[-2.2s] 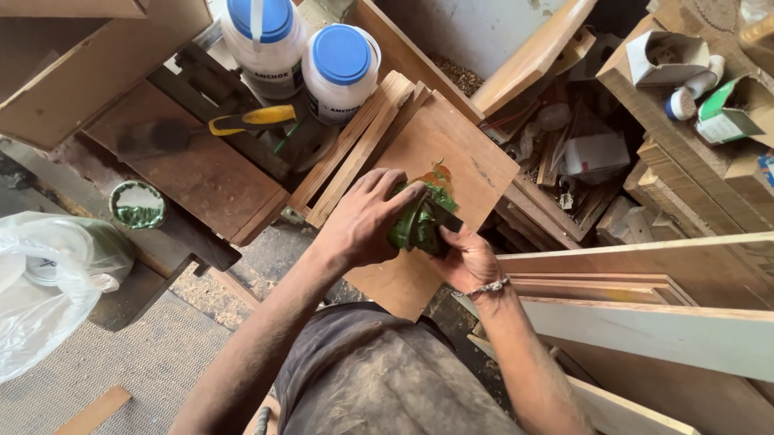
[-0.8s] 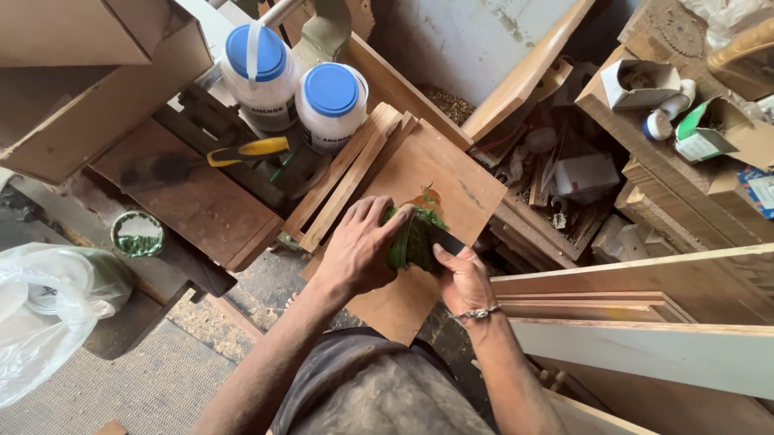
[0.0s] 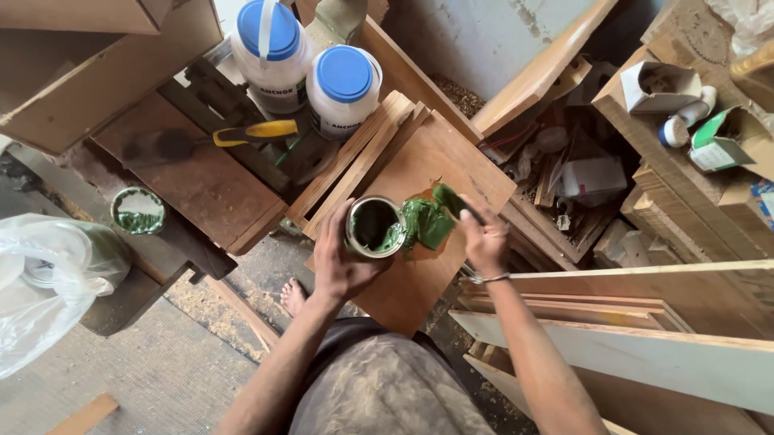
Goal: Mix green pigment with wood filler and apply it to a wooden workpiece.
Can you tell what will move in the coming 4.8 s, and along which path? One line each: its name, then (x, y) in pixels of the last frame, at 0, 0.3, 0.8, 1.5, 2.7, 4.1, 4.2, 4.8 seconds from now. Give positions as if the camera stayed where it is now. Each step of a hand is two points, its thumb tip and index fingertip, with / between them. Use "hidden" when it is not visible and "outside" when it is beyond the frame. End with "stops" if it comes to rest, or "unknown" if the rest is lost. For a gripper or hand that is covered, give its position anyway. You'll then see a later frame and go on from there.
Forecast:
flat dark metal scraper: (450, 202) (429, 216) (440, 253) (493, 187) (504, 183) (305, 205) (300, 206) (330, 199)
left hand: (391, 251)/(348, 199) (381, 251)/(337, 206) (381, 251)/(334, 206) (381, 258)/(335, 205) (373, 262)/(322, 229) (313, 243)/(318, 248) (311, 244)/(316, 248) (336, 240)/(340, 250)
right hand: (462, 215)/(462, 202) (450, 238)/(435, 224) (468, 270)/(444, 256) (506, 197)/(488, 203) (522, 197)/(512, 179) (423, 304)/(421, 251) (423, 312)/(415, 259) (546, 244)/(541, 193)

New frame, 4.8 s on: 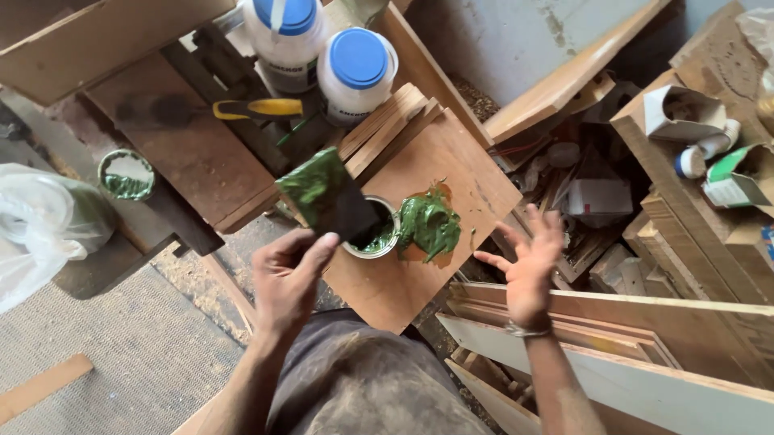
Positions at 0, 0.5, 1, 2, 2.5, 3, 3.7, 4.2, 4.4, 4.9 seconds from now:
open tin can of green paste: (374, 230) (374, 230) (374, 230) (374, 230) (374, 230) (374, 230) (325, 208) (321, 200) stops
flat dark metal scraper: (328, 196) (371, 207) (449, 240) (456, 201) (463, 209) (451, 199) (441, 208) (423, 229) (390, 235) (410, 216)
left hand: (330, 240)/(333, 250) (368, 250)/(365, 263) (438, 275)/(439, 280) (339, 275)/(349, 283) (337, 277)/(346, 285) (351, 275)/(290, 225) (351, 232)/(308, 182) (350, 227)/(314, 175) stops
right hand: (550, 265)/(549, 209) (533, 276)/(501, 261) (470, 285)/(463, 258) (485, 219)/(462, 210) (490, 224)/(486, 220) (467, 188)/(467, 194) (452, 211)/(452, 222) (423, 229)/(421, 220) (404, 242)/(389, 237) (424, 210)/(407, 210)

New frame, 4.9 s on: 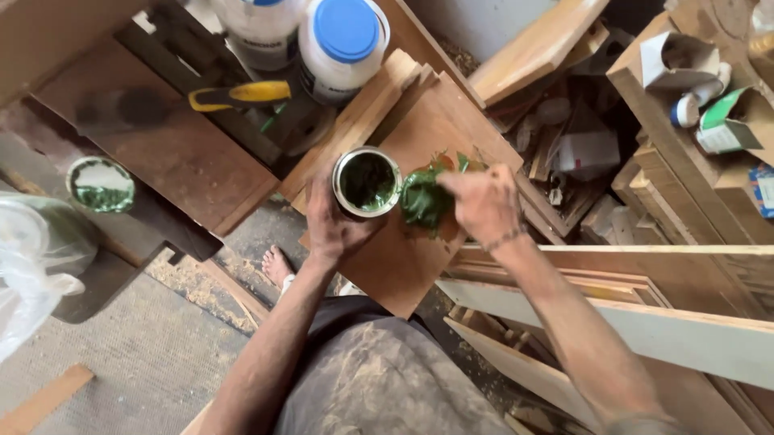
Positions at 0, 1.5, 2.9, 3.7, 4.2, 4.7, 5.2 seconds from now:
flat dark metal scraper: (440, 188) (457, 190) (448, 167) (427, 214) (414, 219) (413, 212) (446, 198)
right hand: (456, 181)/(436, 183) (464, 190)/(459, 189) (459, 173)/(443, 166) (439, 212)/(425, 207) (453, 216)/(424, 220) (444, 215)/(419, 213) (477, 209)/(445, 203)

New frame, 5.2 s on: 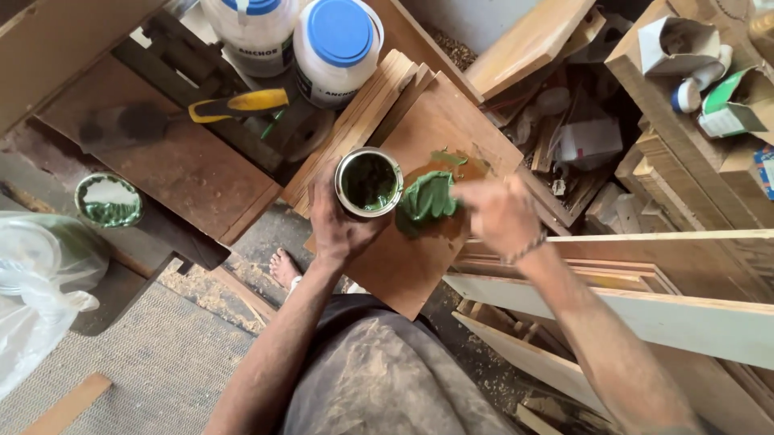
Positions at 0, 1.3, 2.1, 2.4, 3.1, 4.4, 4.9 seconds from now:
open tin can of green paste: (368, 182) (367, 176) (372, 178) (369, 176) (225, 170) (176, 178) (176, 178)
flat dark metal scraper: (452, 193) (478, 230) (460, 201) (469, 241) (543, 200) (494, 170) (493, 166)
clear plastic bag: (42, 290) (42, 290) (42, 290) (42, 290) (42, 290) outside (58, 267)
left hand: (391, 201)/(343, 156) (391, 196)/(343, 152) (395, 198)/(344, 154) (392, 201)/(344, 155) (284, 184)/(204, 161) (44, 274)/(61, 273) (86, 270)/(114, 281)
right hand: (483, 203)/(452, 199) (504, 234)/(476, 226) (478, 203)/(469, 193) (489, 251)/(464, 236) (554, 209)/(526, 194) (514, 172)/(506, 172) (509, 180)/(497, 175)

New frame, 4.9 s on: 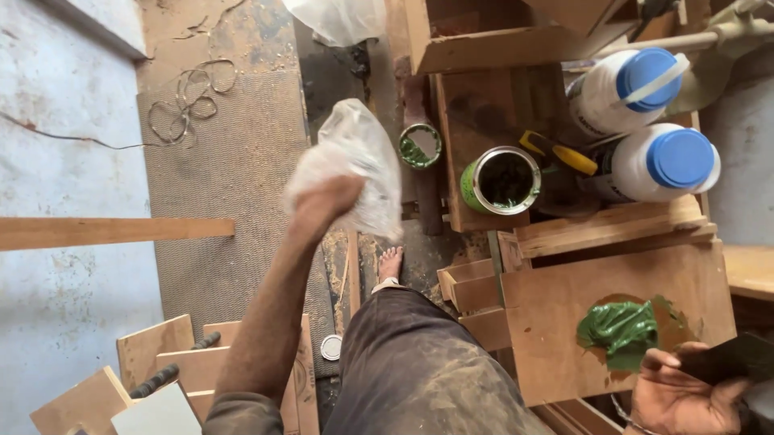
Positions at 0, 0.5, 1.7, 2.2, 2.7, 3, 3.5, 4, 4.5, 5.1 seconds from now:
flat dark metal scraper: (729, 361) (732, 372) (585, 357) (580, 383) (590, 383) stops
clear plastic bag: (351, 169) (348, 173) (331, 180) stops
small dark bottle: hidden hidden (519, 323) (596, 353) (637, 389) (648, 389) (571, 314) (530, 280) (544, 304) (543, 332)
small round grey bottle cap: hidden hidden (525, 315) (606, 352) (646, 389) (656, 392) (610, 336) (560, 298) stops
left hand: (366, 184)/(366, 201) (373, 146)/(371, 137) (514, 297)/(523, 305) (601, 349)/(607, 345) (649, 392)/(647, 386) (663, 379)/(636, 382) (568, 292)/(568, 322) (522, 256)/(531, 283) (538, 283)/(544, 308) (539, 311)/(544, 337)
right hand: (735, 385)/(722, 370) (743, 393)/(729, 375) (604, 383)/(613, 382) (587, 422)/(603, 398) (646, 408)/(663, 392) (652, 409)/(672, 391) (608, 340)/(615, 325) (531, 305)/(560, 289) outside/(731, 366) (644, 388)/(700, 361)

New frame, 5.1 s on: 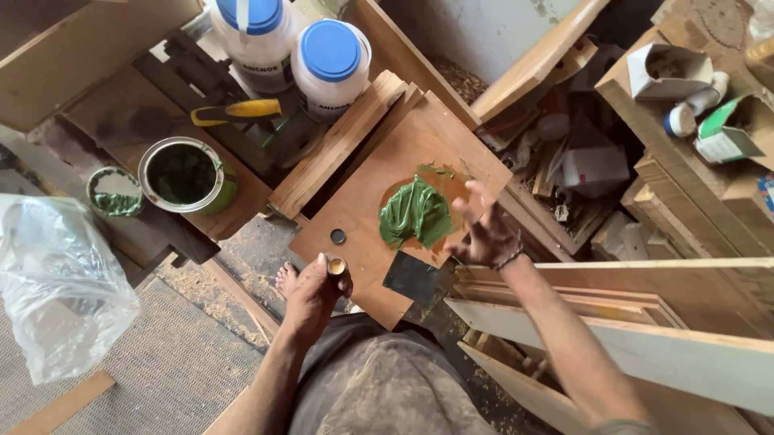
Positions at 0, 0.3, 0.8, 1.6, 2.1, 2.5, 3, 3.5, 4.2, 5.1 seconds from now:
small dark bottle: (336, 268) (336, 271) (335, 266) (314, 274) (331, 282) (417, 287) (411, 297) (408, 305) (396, 311) (448, 286)
left hand: (319, 255)/(342, 270) (316, 263)/(338, 274) (317, 259)/(340, 268) (299, 266)/(320, 271) (309, 270)/(337, 283) (406, 271)/(426, 288) (401, 278)/(420, 294) (394, 286)/(415, 301) (381, 292)/(404, 308) (440, 267)/(454, 284)
right hand: (447, 248)/(458, 200) (459, 256)/(457, 210) (559, 195)/(532, 191) (517, 197)/(475, 212) (528, 231)/(529, 222) (525, 265)/(522, 262) (535, 249)/(536, 248) (512, 205)/(513, 200) (503, 185)/(500, 188) (600, 231)/(593, 230)

